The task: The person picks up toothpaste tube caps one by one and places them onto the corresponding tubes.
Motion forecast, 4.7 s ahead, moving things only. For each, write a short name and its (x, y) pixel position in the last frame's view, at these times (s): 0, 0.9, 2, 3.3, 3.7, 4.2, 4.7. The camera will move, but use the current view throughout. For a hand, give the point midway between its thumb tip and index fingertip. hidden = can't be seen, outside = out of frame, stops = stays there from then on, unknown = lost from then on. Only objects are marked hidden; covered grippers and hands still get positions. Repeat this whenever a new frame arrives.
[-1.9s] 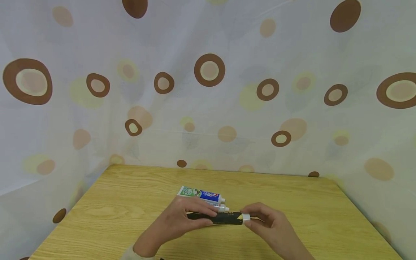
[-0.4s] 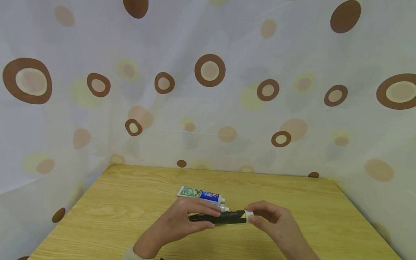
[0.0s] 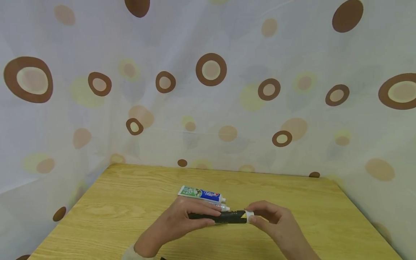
black toothpaste tube: (219, 218) (220, 221) (220, 221) (218, 231) (217, 234) stops
white toothpaste cap: (250, 216) (250, 222) (250, 221) (244, 234) (242, 238) stops
left hand: (221, 215) (225, 219) (223, 220) (222, 229) (222, 234) (223, 236) (224, 233)
right hand: (250, 208) (251, 211) (261, 203) (266, 212) (269, 217) (270, 220) (265, 218)

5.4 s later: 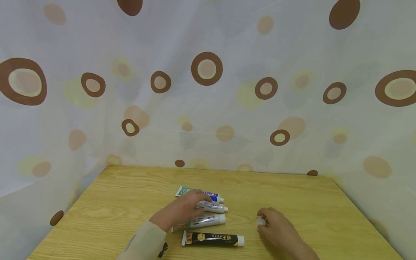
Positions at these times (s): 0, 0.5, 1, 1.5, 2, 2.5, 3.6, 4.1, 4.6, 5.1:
silver and green toothpaste tube: (206, 207) (207, 207) (206, 208) (205, 207) (205, 206) (206, 198) (213, 199) (213, 204) (212, 205) (212, 209)
white toothpaste cap: (261, 222) (261, 222) (261, 221) (261, 217) (259, 214) (258, 209) (253, 202) (252, 203) (246, 205) (245, 207)
left hand: (213, 203) (212, 207) (210, 207) (209, 207) (208, 204) (210, 195) (218, 198) (218, 202) (217, 204) (220, 207)
right hand: (261, 218) (260, 218) (261, 217) (261, 213) (260, 211) (257, 206) (252, 193) (250, 197) (247, 199) (246, 200)

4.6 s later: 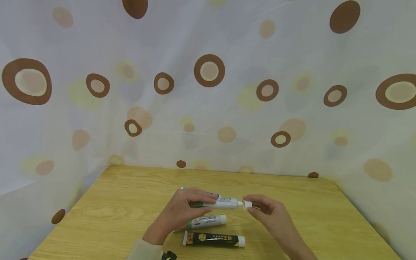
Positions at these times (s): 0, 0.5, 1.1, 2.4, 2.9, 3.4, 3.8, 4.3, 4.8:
left hand: (219, 204) (221, 207) stops

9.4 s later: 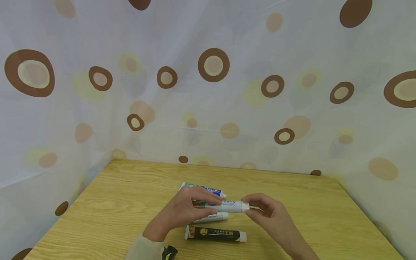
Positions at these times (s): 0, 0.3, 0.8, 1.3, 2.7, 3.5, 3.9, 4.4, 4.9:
silver and green toothpaste tube: (217, 207) (218, 206) (218, 206) (218, 207) (218, 207) (212, 204) (206, 202) (203, 202) (200, 204)
white toothpaste cap: (246, 207) (247, 206) (247, 207) (246, 208) (246, 207) (237, 202) (228, 200) (221, 200) (217, 202)
left hand: (223, 205) (223, 205) (224, 205) (224, 206) (224, 207) (218, 202) (213, 200) (209, 201) (206, 202)
right hand: (247, 202) (248, 200) (248, 201) (247, 202) (251, 198) (262, 196) (264, 199) (265, 208) (268, 216)

